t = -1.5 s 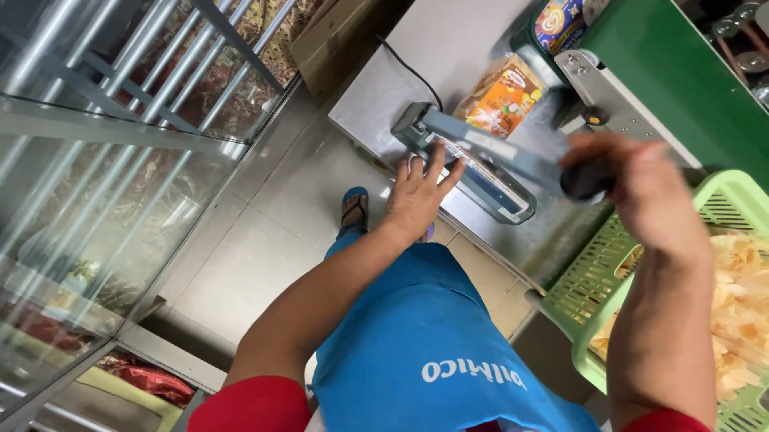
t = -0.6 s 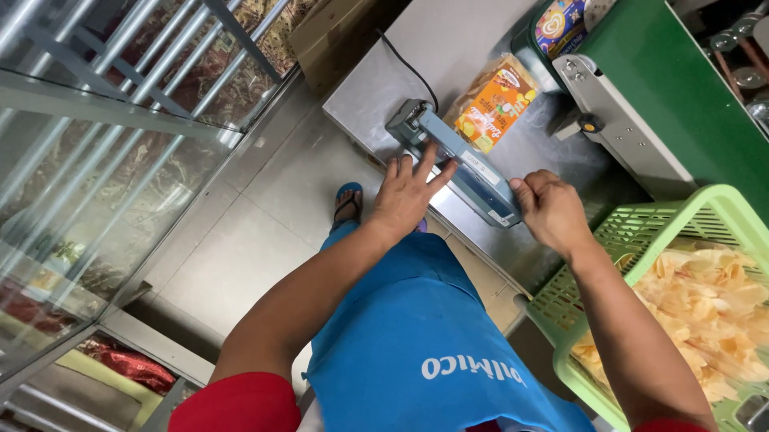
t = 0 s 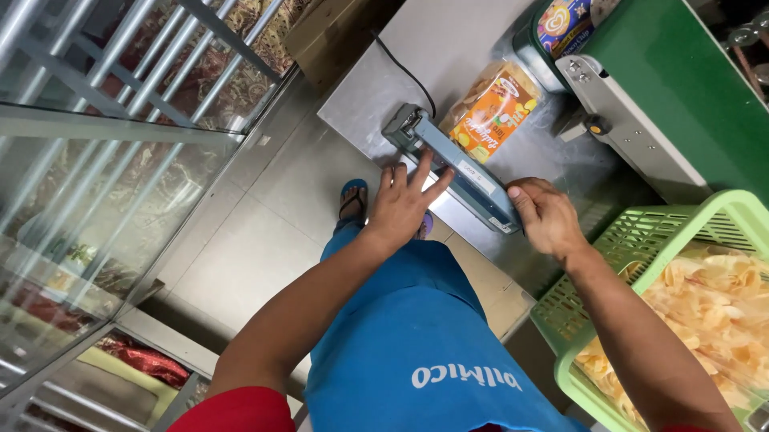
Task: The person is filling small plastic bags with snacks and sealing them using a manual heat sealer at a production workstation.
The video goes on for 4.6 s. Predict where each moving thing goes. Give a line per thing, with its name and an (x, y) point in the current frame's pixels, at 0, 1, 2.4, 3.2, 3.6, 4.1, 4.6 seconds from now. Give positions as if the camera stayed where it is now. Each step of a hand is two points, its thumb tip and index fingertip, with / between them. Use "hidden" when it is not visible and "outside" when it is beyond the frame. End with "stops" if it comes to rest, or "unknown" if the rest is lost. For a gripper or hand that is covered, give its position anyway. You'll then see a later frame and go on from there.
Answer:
blue-grey heat sealer lever arm: (469, 172) (471, 171) (328, 49) (358, 64) stops
left hand: (422, 195)/(450, 171) (421, 199)/(450, 171) (412, 190)/(429, 177) (510, 131)/(491, 60) (514, 130)/(500, 74) (513, 128)/(503, 87) (510, 125)/(499, 83)
right hand: (514, 184)/(510, 197) (517, 182)/(509, 191) (358, 97)/(350, 61) (468, 182)/(470, 169) (469, 179)/(469, 167) (469, 175)/(469, 168) (467, 172)/(469, 167)

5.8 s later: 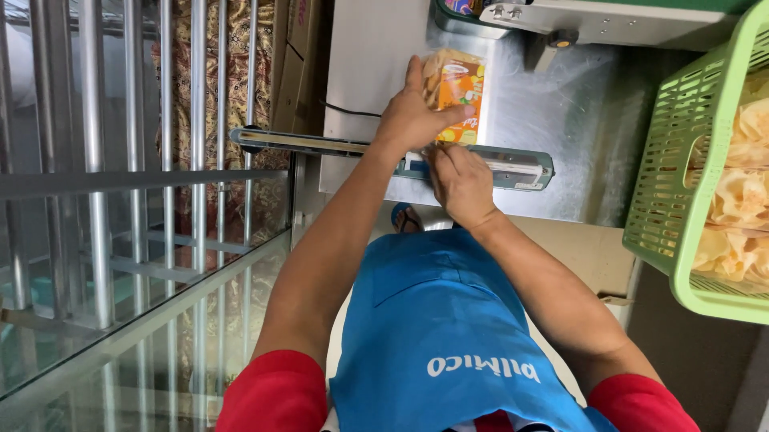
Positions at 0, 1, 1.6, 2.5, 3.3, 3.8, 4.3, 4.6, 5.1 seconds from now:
chip bag with orange label: (457, 98) (492, 45) (445, 73) (507, 19) (394, 64) (197, 51) (76, 88) (71, 182) (71, 194)
left hand: (472, 108)/(413, 55) (511, 71)/outside (466, 97)/(378, 37) (555, 82)/outside (390, 85)/(360, 37) (184, 73)/(93, 53) (85, 100)/(65, 124) (53, 181)/(75, 193) (44, 205)/(50, 220)
right hand: (433, 157)/(435, 152) (522, 143)/(552, 111) (506, 148)/(509, 65) (557, 134)/(589, 96) (549, 178)/(546, 175) (513, 210)/(510, 188) (472, 207)/(465, 187) (471, 203)/(463, 185) (471, 198)/(463, 177)

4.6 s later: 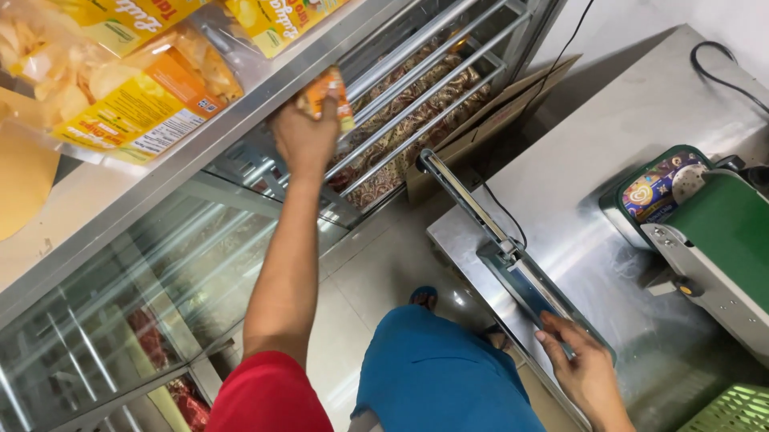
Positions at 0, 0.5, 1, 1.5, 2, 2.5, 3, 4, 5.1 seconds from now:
chip bag with orange label: (324, 98) (305, 100) hidden hidden hidden hidden hidden hidden hidden
left hand: (333, 94)/(328, 107) (297, 96)/(282, 103) (316, 70)/(308, 88) (412, 165)/(383, 131) (540, 302)/(549, 259) (711, 428)/(735, 382) outside outside outside
right hand: (541, 336)/(541, 318) (545, 332)/(546, 314) (543, 351)/(545, 337) (538, 354)/(542, 337) outside outside outside outside outside

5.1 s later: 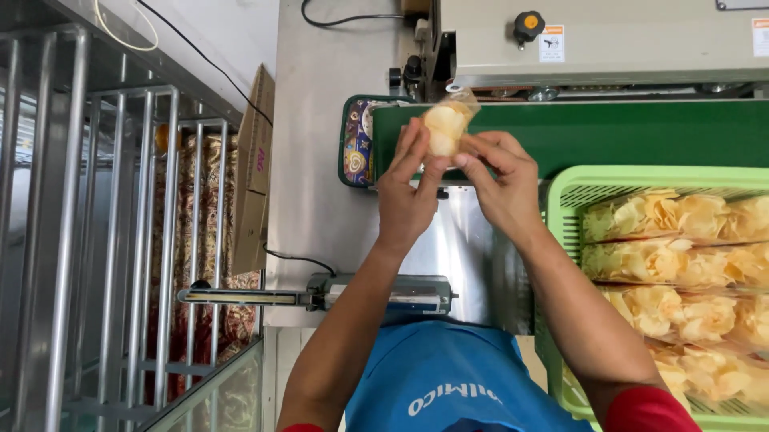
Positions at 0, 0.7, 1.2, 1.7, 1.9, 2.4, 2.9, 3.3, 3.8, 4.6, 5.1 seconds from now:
chip bag with orange label: (447, 127) (446, 140) (452, 156) (454, 154) (456, 148) (454, 160) (460, 180) (436, 272) (362, 247) (352, 257) (347, 263)
left hand: (450, 166)/(428, 132) (447, 159)/(440, 153) (459, 163)/(445, 152) (457, 150)/(447, 123) (454, 146)/(449, 129) (452, 150)/(448, 143) (452, 176)/(447, 170) (425, 239)/(429, 230) (358, 268)/(354, 270) (343, 307)/(343, 304) (337, 324)/(337, 311)
right hand: (457, 161)/(468, 134) (459, 158)/(463, 152) (465, 156)/(469, 140) (463, 154)/(472, 107) (465, 149)/(469, 114) (472, 148)/(472, 143) (482, 169)/(481, 165) (458, 241)/(455, 239) (380, 266)/(376, 268) (366, 306)/(361, 304) (362, 308)/(358, 305)

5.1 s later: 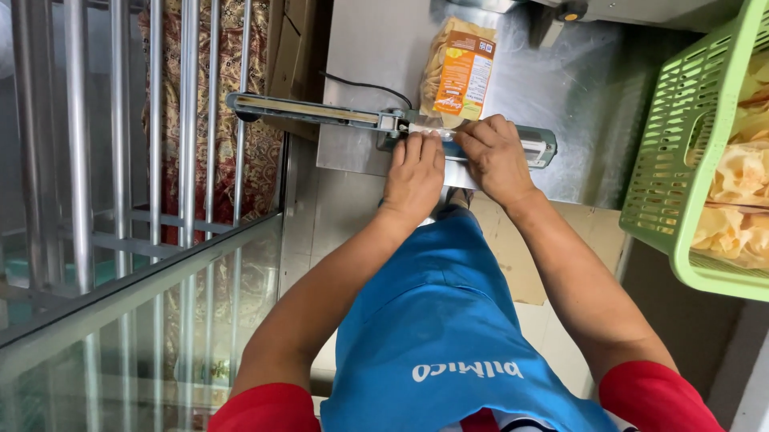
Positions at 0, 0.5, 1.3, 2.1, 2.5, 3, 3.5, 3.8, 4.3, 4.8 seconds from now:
chip bag with orange label: (459, 74) (456, 71) (455, 69) (492, 47) (498, 11) outside outside outside outside outside
left hand: (434, 153)/(437, 135) (433, 163)/(444, 136) (434, 159)/(445, 137) (479, 38)/(482, 44) (506, 25)/outside outside outside outside outside outside
right hand: (461, 140)/(454, 139) (462, 145)/(460, 142) (465, 138)/(460, 134) (524, 31)/(516, 28) (509, 36)/(514, 34) outside outside outside outside outside

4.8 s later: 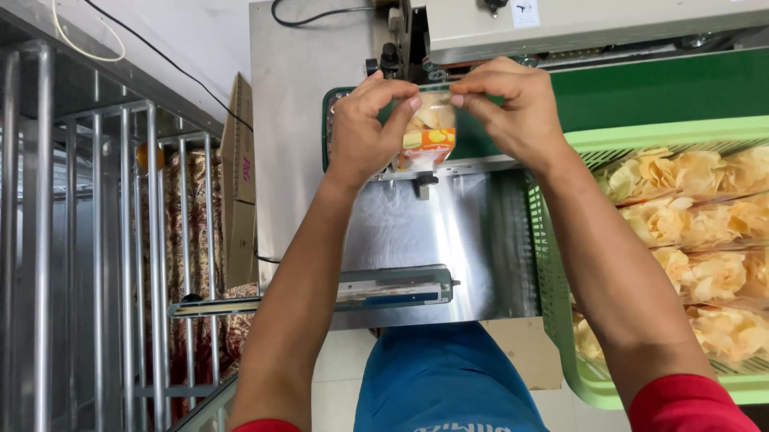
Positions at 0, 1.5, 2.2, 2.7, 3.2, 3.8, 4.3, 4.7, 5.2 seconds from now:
blue-grey heat sealer lever arm: (238, 306) (238, 306) (238, 306) (238, 306) (238, 306) (238, 306) (229, 309) (289, 321) (367, 295)
chip bag with orange label: (428, 130) (417, 147) (359, 228) (345, 250) (342, 252) (339, 254) (349, 245) (337, 237) (341, 248)
left hand: (416, 101)/(419, 95) (393, 133)/(397, 131) (353, 256)/(351, 257) (338, 288)/(337, 291) (337, 308)/(338, 309) (346, 330)/(343, 308) (355, 328)/(356, 316) (349, 332)/(350, 306) (350, 333)/(348, 304)
right hand: (452, 97)/(453, 93) (446, 127)/(439, 125) (383, 256)/(378, 258) (366, 292)/(359, 291) (363, 303)/(357, 298) (367, 311)/(363, 306) (254, 314)/(241, 297) (324, 338)/(289, 309) (413, 277)/(424, 279)

